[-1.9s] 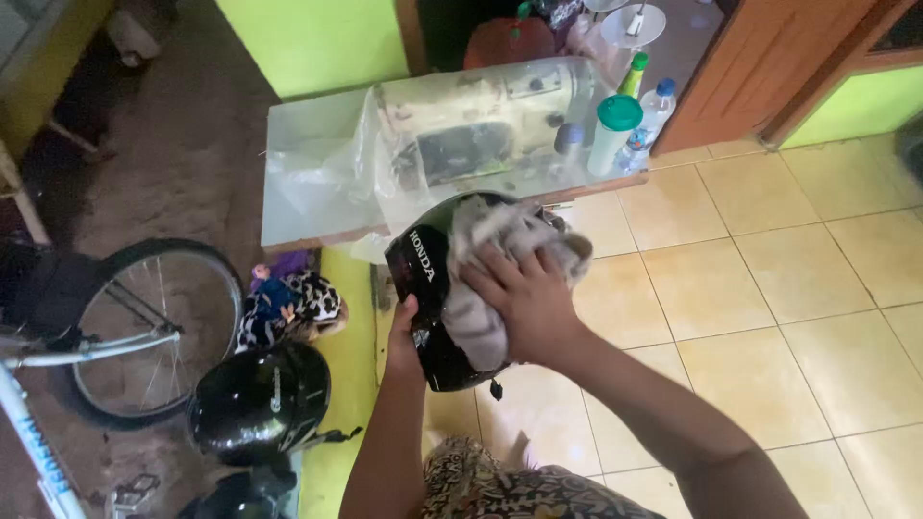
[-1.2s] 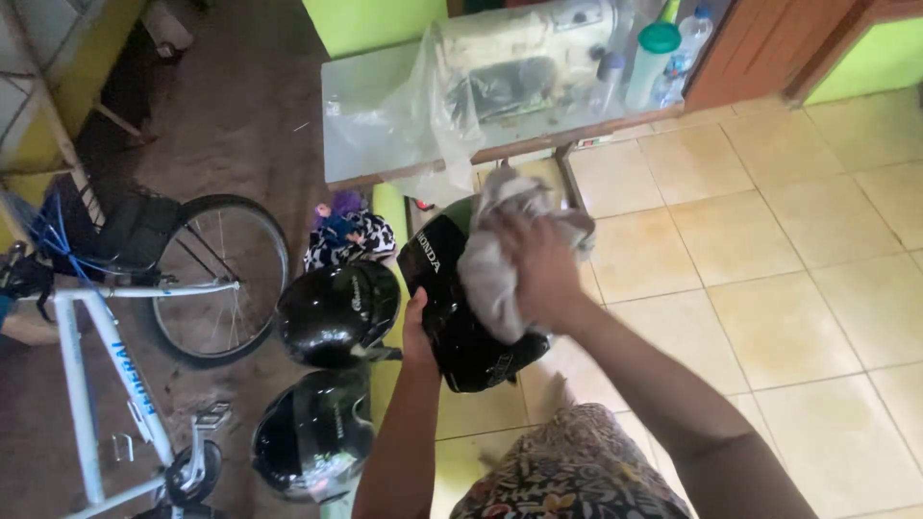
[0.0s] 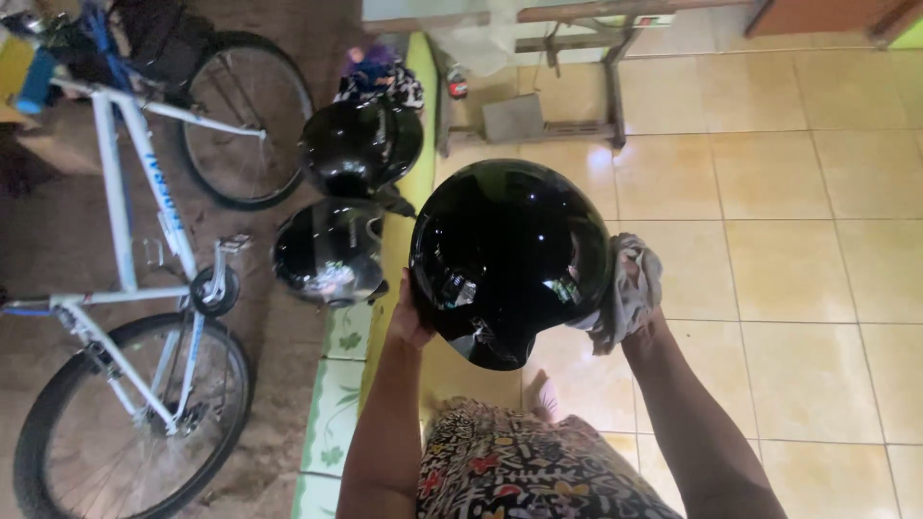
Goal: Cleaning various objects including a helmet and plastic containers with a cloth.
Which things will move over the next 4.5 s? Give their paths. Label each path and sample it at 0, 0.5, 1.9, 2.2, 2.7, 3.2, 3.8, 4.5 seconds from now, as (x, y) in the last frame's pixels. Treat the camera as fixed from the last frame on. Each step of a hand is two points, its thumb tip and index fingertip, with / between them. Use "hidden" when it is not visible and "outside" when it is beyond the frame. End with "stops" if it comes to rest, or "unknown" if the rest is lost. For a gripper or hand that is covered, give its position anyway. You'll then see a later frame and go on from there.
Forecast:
glossy black Honda helmet: (509, 259) (430, 316) (340, 358) (339, 348) (339, 348) (339, 348) hidden hidden
grey cleaning cloth: (630, 288) (559, 324) (437, 366) (464, 348) (541, 317) (656, 272) (580, 171) (589, 3)
left hand: (402, 270)/(439, 258) (352, 340)/(381, 324) (290, 380)/(311, 368) (293, 336)/(295, 326) (411, 278)/(406, 263) (554, 252)/(555, 237) (571, 146)/(571, 135) outside
right hand: (634, 257)/(610, 256) (515, 304)/(523, 291) (425, 357)/(422, 358) (450, 340)/(444, 339) (520, 312)/(520, 306) (694, 226)/(660, 241) (574, 158)/(574, 133) (572, 22)/outside

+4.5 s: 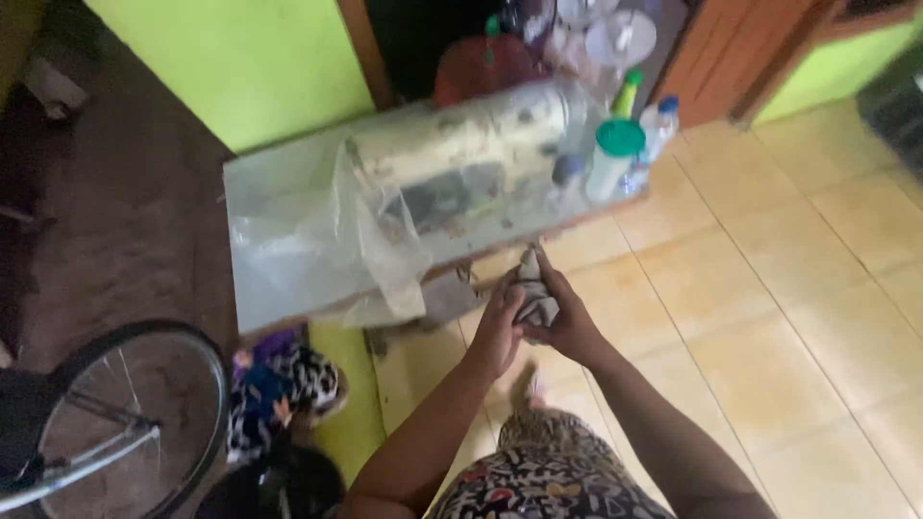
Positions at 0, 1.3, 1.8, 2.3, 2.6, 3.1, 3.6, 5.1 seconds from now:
grey cleaning cloth: (532, 293) (519, 78) (514, 76) (520, 76) (562, 66) (486, 38) (436, 22) (494, 122)
red plastic bag with purple contents: (486, 69) (474, 43) (475, 61) outside (451, 56) (425, 59) (435, 78) (429, 69)
left hand: (517, 287)/(526, 265) (487, 104)/(486, 87) (476, 97)/(478, 101) outside (377, 25)/(389, 49) (395, 29)/(409, 37) (395, 43)/(408, 49) (375, 60)/(400, 59)
right hand: (521, 324)/(539, 254) (508, 93)/(528, 59) (506, 92)/(523, 53) (509, 83)/(534, 48) (553, 63)/(570, 55) (455, 88)/(466, 20) (425, 60)/outside (474, 123)/(495, 111)

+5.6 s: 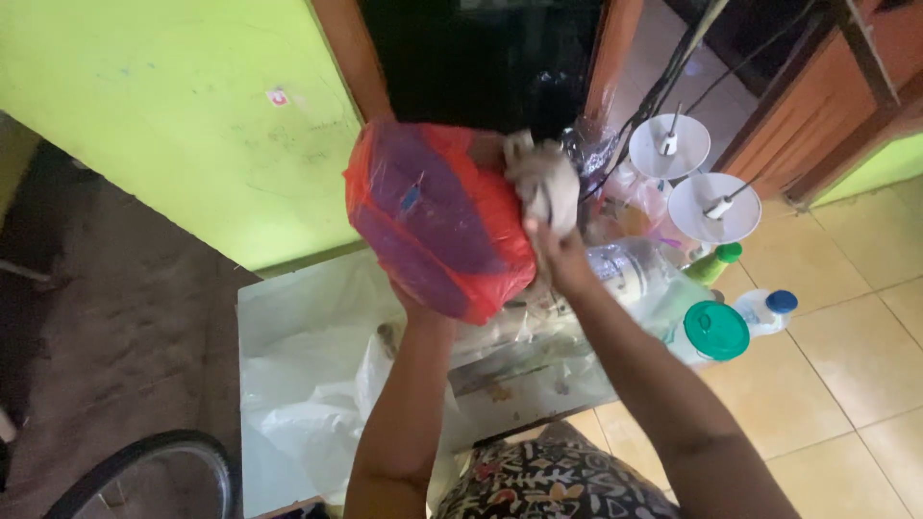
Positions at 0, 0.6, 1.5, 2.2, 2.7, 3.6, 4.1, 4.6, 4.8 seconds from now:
grey cleaning cloth: (545, 185) (501, 223) (489, 235) (492, 225) (557, 245) (544, 312) (612, 384) (650, 475) outside
red plastic bag with purple contents: (440, 219) (440, 223) (473, 225) (504, 240) (482, 247) (428, 226) (478, 314) (531, 488) outside
left hand: (368, 243)/(393, 212) (396, 242)/(389, 232) (448, 223)/(443, 212) (461, 227)/(440, 207) (421, 242)/(409, 230) (408, 270)/(422, 249) (437, 367)/(444, 342) (428, 489)/(461, 457) outside
right hand: (534, 229)/(532, 214) (478, 278)/(515, 230) (471, 304)/(460, 243) (495, 285)/(457, 220) (540, 236)/(532, 246) (526, 347)/(522, 316) (587, 438)/(594, 349) (670, 491)/(585, 419) outside/(560, 479)

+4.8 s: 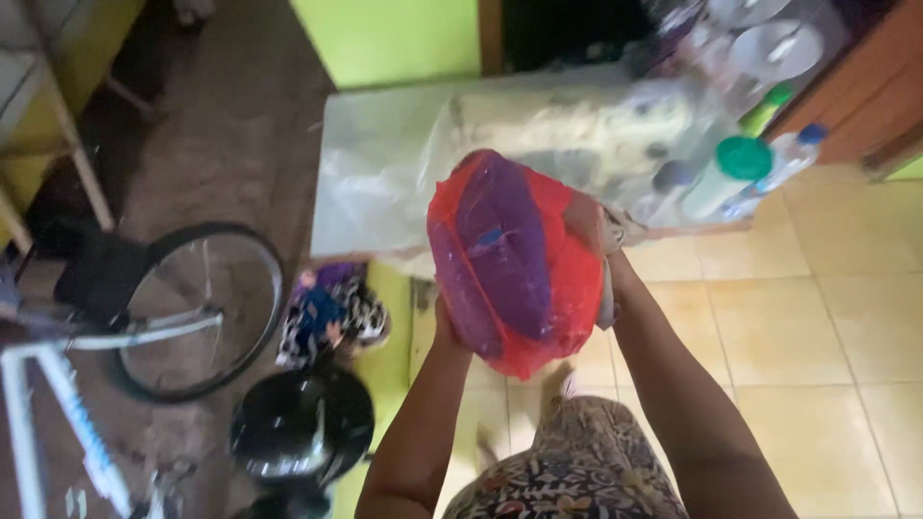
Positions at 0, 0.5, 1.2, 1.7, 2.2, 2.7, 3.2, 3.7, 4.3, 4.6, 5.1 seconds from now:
grey cleaning cloth: (614, 238) (568, 373) (626, 448) outside outside outside outside outside outside outside outside
red plastic bag with purple contents: (515, 264) (472, 382) outside outside outside hidden hidden hidden hidden outside hidden
left hand: (438, 271)/(470, 256) (416, 337)/(443, 307) (449, 487)/(454, 445) outside outside outside outside outside outside outside outside
right hand: (590, 219)/(561, 203) (556, 338)/(531, 332) (607, 493)/(610, 436) outside outside outside outside outside outside outside outside

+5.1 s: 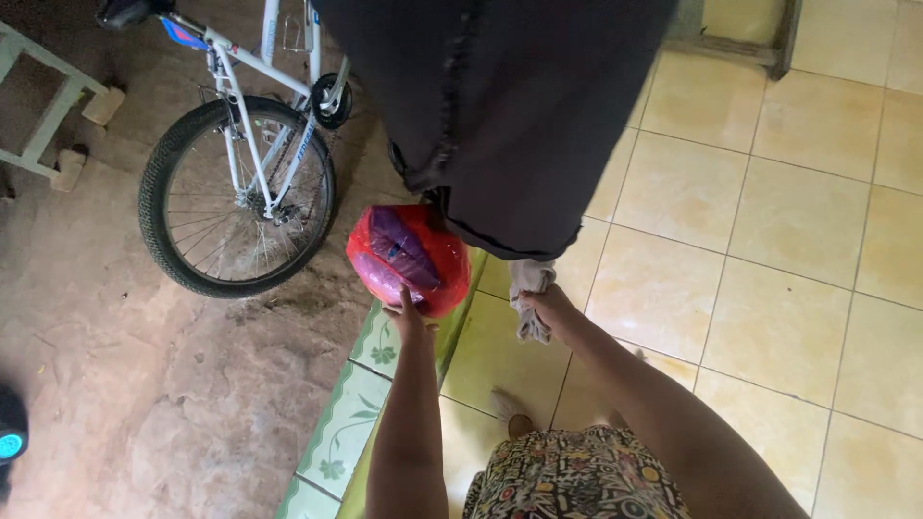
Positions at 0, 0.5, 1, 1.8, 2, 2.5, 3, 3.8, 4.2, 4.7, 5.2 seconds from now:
grey cleaning cloth: (532, 293) (581, 260) (671, 229) (797, 21) outside outside outside outside outside outside outside
left hand: (401, 284)/(382, 300) (468, 282)/(452, 279) (653, 221)/(662, 211) (766, 22)/(780, 20) outside outside outside outside outside outside outside
right hand: (520, 296)/(520, 289) (577, 282)/(580, 279) (675, 255)/(710, 215) (879, 12)/outside outside outside outside outside outside outside outside

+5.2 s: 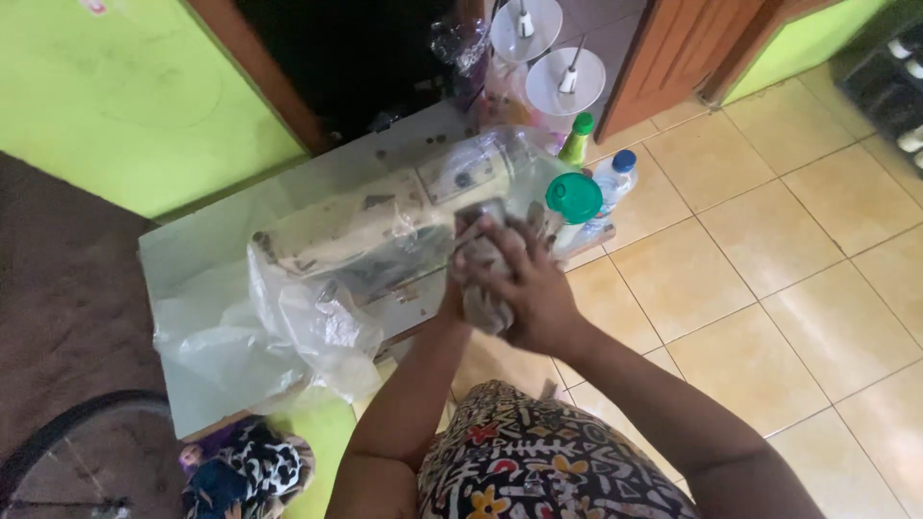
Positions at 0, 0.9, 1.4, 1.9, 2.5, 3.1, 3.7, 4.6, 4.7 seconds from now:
grey cleaning cloth: (490, 271) (499, 289) (495, 283) (493, 251) (490, 314) (554, 275) (682, 202) (673, 171) (690, 179)
clear bottle with grey cap: (476, 267) (476, 263) (447, 277) (458, 283) (438, 275) (410, 286) (410, 285) (413, 278) (413, 278)
clear water bottle with blue cap: (610, 189) (610, 189) (610, 189) (610, 189) (610, 189) (610, 189) (610, 189) (658, 206) (675, 217)
left hand: (469, 242)/(504, 229) (465, 256)/(470, 238) (445, 260)/(443, 237) (441, 258)/(441, 235) (474, 273)/(428, 241) (433, 290)/(398, 266) (435, 304)/(385, 273) (482, 301)/(443, 270) (514, 297)/(486, 257)
right hand: (491, 319)/(471, 264) (490, 317)/(500, 257) (498, 293)/(500, 261) (497, 249)/(466, 261) (480, 265)/(456, 276) (545, 265)/(549, 265) (659, 199)/(686, 199) (683, 176)/(693, 154) (703, 184)/(710, 160)

